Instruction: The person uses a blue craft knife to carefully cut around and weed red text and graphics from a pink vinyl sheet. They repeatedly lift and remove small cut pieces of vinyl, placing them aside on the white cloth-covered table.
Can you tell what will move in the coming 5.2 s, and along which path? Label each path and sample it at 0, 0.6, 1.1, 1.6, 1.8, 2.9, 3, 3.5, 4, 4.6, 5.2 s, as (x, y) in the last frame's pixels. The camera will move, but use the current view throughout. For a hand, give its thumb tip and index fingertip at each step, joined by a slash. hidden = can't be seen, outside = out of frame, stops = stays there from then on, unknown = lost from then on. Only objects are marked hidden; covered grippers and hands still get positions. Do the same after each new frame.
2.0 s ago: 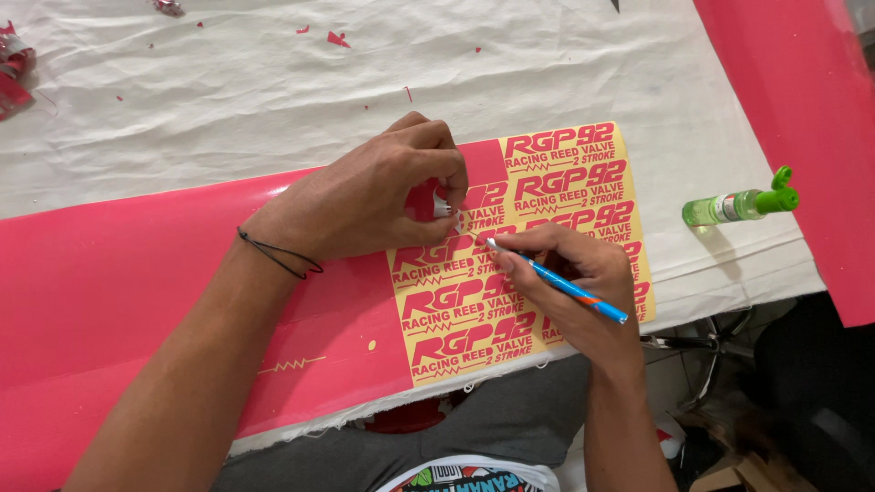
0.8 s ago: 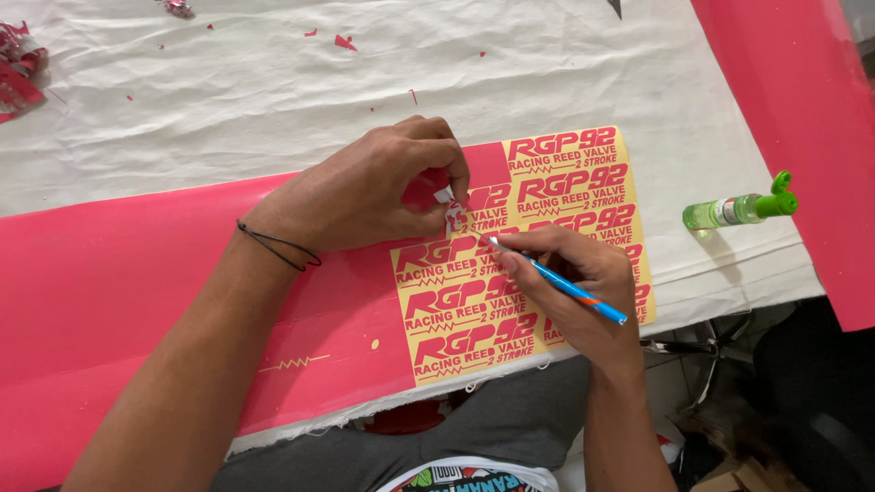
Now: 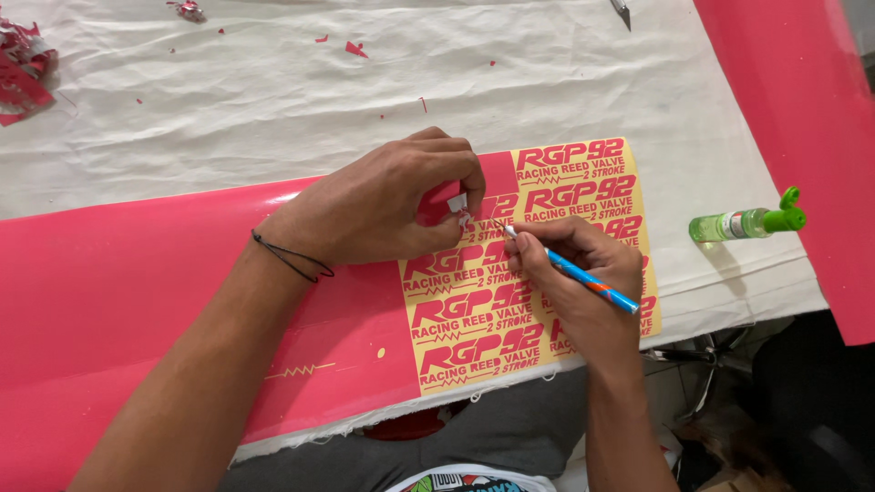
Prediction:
blue craft knife: (569, 269) (574, 281) (569, 287) (559, 293) (542, 298) (542, 292) (541, 288) (538, 288) (535, 281) stops
lacy red vinyl scrap strip: (461, 210) (465, 217) (460, 214) (455, 213) (451, 215) (432, 207) (432, 209) (437, 216) (426, 220) stops
left hand: (458, 221)/(465, 218) (457, 231)/(458, 225) (446, 216)/(441, 219) (443, 210)/(436, 216) (436, 210)/(431, 218) (446, 211)/(421, 202) (440, 208)/(424, 206) (439, 201)/(433, 192) (432, 208)/(436, 210) (446, 232)/(441, 222) (446, 239)/(428, 228)
right hand: (522, 239)/(515, 229) (523, 250)/(520, 240) (513, 258)/(511, 245) (512, 267)/(498, 240) (496, 267)/(484, 236) (484, 256)/(477, 241) (482, 251)/(478, 244) (480, 255)/(476, 243) (484, 247)/(476, 236) stops

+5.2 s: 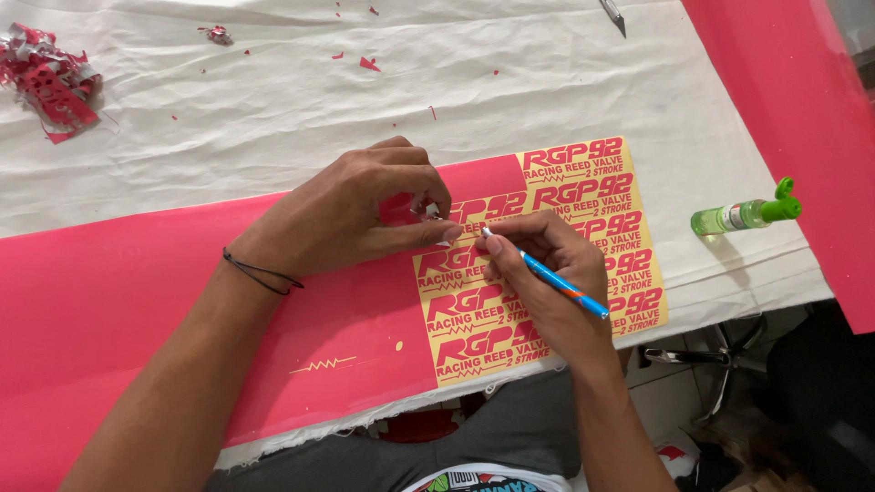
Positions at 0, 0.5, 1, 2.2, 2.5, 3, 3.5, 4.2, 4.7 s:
blue craft knife: (544, 272) (534, 265) (539, 266) (540, 274) (540, 274) (531, 275) (527, 274) (524, 274) (520, 275)
lacy red vinyl scrap strip: (437, 221) (431, 238) (434, 239) (431, 242) (430, 243) (426, 242) stops
left hand: (456, 234)/(439, 225) (457, 220)/(433, 228) (456, 219)/(422, 230) (457, 229)/(418, 236) (456, 230)/(417, 237) (451, 222)/(392, 238) (452, 221)/(386, 238) (447, 213)/(383, 236) (448, 224)/(381, 240)
right hand: (490, 241)/(487, 231) (479, 245)/(474, 227) (484, 242)/(482, 226) (477, 251)/(479, 239) (480, 251)/(480, 239) (476, 256)/(472, 240) (475, 260)/(472, 236) (478, 257)/(473, 233) (476, 263)/(472, 246)

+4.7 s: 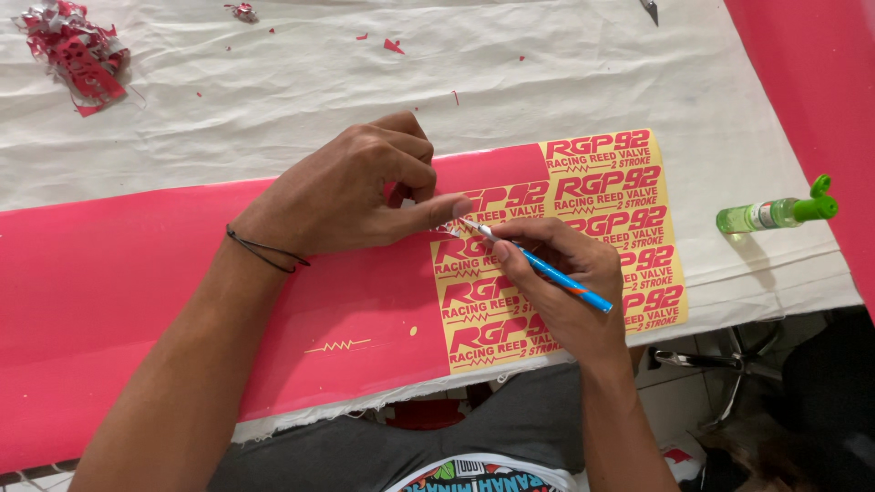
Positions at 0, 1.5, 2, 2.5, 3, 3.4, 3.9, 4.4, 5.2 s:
blue craft knife: (540, 265) (530, 270) (531, 269) (539, 276) (511, 280) (511, 276) (511, 274) (514, 278) (514, 270)
lacy red vinyl scrap strip: (443, 225) (406, 203) (395, 194) (357, 151) (354, 119) (341, 114) (342, 93) (343, 72) (353, 142)
left hand: (471, 209)/(402, 223) (394, 196)/(398, 185) (380, 173)/(391, 167) (334, 68)/(361, 138) (354, 82)/(365, 66) (351, 77)/(355, 71) (346, 68)/(326, 46) (349, 73)/(328, 82) (329, 97)/(345, 93)
right hand: (496, 251)/(492, 233) (489, 259)/(485, 236) (491, 257)/(486, 235) (496, 255)/(494, 237) (464, 254)/(456, 241) (466, 252)/(457, 240) (466, 251)/(455, 239) (471, 254)/(463, 232) (457, 209)/(440, 184)

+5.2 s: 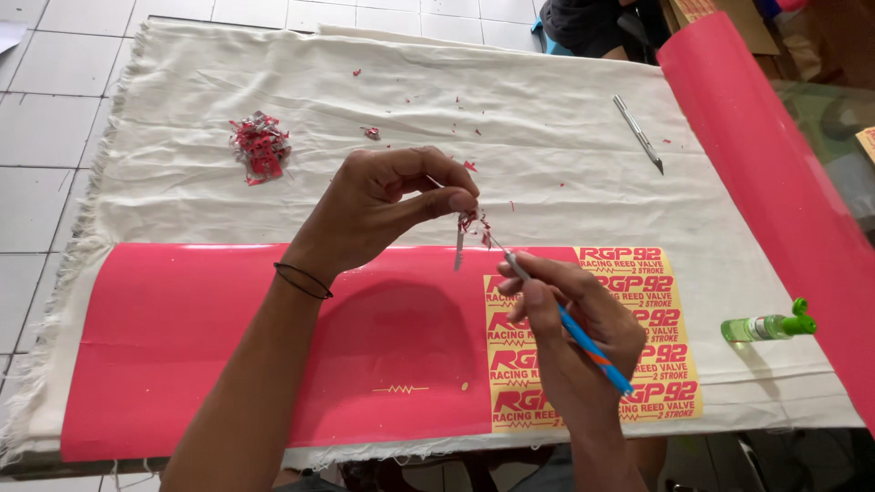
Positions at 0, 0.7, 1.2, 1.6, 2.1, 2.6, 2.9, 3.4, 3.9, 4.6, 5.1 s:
blue craft knife: (570, 325) (563, 354) (581, 364) (614, 345) (699, 261) (542, 213) (612, 220) (649, 335) (643, 331) stops
lacy red vinyl scrap strip: (470, 227) (251, 134) (273, 141) (266, 150) (266, 150) hidden hidden hidden hidden hidden hidden
small red vinyl scrap strip: (530, 258) (530, 258) (530, 258) (530, 258) (530, 258) (530, 258) (530, 258) (530, 258) (568, 267) stops
left hand: (466, 199)/(472, 198) (244, 100)/(220, 90) (268, 111)/(248, 126) (238, 105)/(235, 100) (205, 65)/(213, 58) (478, 178)/(477, 178) (515, 266)/(529, 247) (539, 284)/(536, 274) (570, 285)/(569, 275) (571, 273)/(568, 271) (566, 265)/(562, 262)
right hand: (533, 278)/(520, 260) (540, 330)/(530, 314) (550, 323)/(537, 314) (590, 316)/(571, 301) (673, 217)/(655, 200) (532, 189)/(530, 175) (597, 190)/(579, 184) (611, 305)/(605, 299) (602, 303)/(597, 297) stops

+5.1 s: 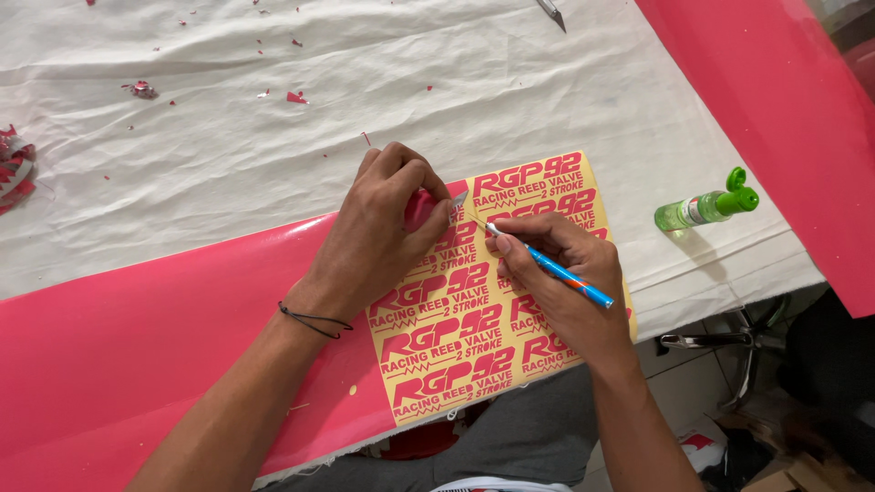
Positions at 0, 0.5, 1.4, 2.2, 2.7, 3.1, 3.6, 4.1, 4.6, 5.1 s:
blue craft knife: (547, 264) (546, 262) (545, 266) (549, 266) (528, 228) (534, 224) (536, 225) (536, 226) (543, 249) (536, 243)
small red vinyl scrap strip: (448, 200) (434, 204) (422, 210) (407, 215) (394, 208) (390, 212) stops
left hand: (449, 204)/(443, 201) (438, 200)/(432, 197) (432, 204)/(440, 198) (428, 205)/(426, 191) (435, 202)/(427, 182) (436, 206)/(431, 195) (438, 205)/(432, 192) (439, 206)/(431, 194) (432, 201)/(422, 197) (409, 203)/(409, 192)
right hand: (501, 242)/(493, 228) (500, 241)/(491, 227) (499, 243)/(490, 228) (499, 244)/(494, 229) (477, 204)/(476, 198) (481, 203)/(479, 199) (482, 204)/(484, 198) (481, 207)/(480, 200) (483, 232)/(482, 229) (481, 225)/(484, 225)

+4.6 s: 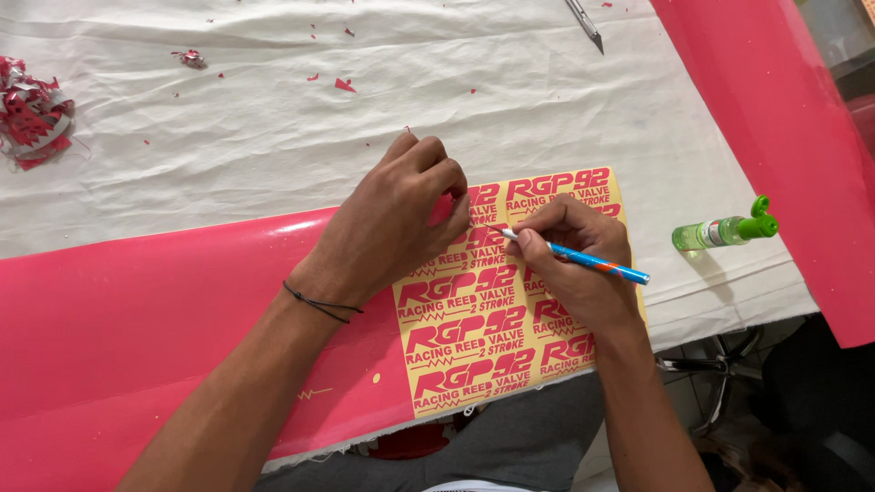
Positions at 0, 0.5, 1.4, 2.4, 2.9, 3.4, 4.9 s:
blue craft knife: (574, 256) (569, 249) (564, 248) (547, 246) (546, 246) (548, 258) (538, 259)
small red vinyl scrap strip: (447, 208) (447, 203) (441, 206) (433, 216) (430, 211) (429, 204) (424, 203)
left hand: (473, 199)/(462, 194) (453, 198)/(455, 187) (469, 226)/(447, 201) (451, 221)/(439, 212) (444, 222)/(435, 211) (440, 210)/(431, 201) (422, 207)/(431, 198)
right hand: (517, 233)/(515, 231) (517, 227)/(520, 227) (513, 229)/(514, 227) (501, 221)/(496, 219) (499, 221)/(492, 215) (497, 233)/(497, 232) (485, 243)/(484, 232)

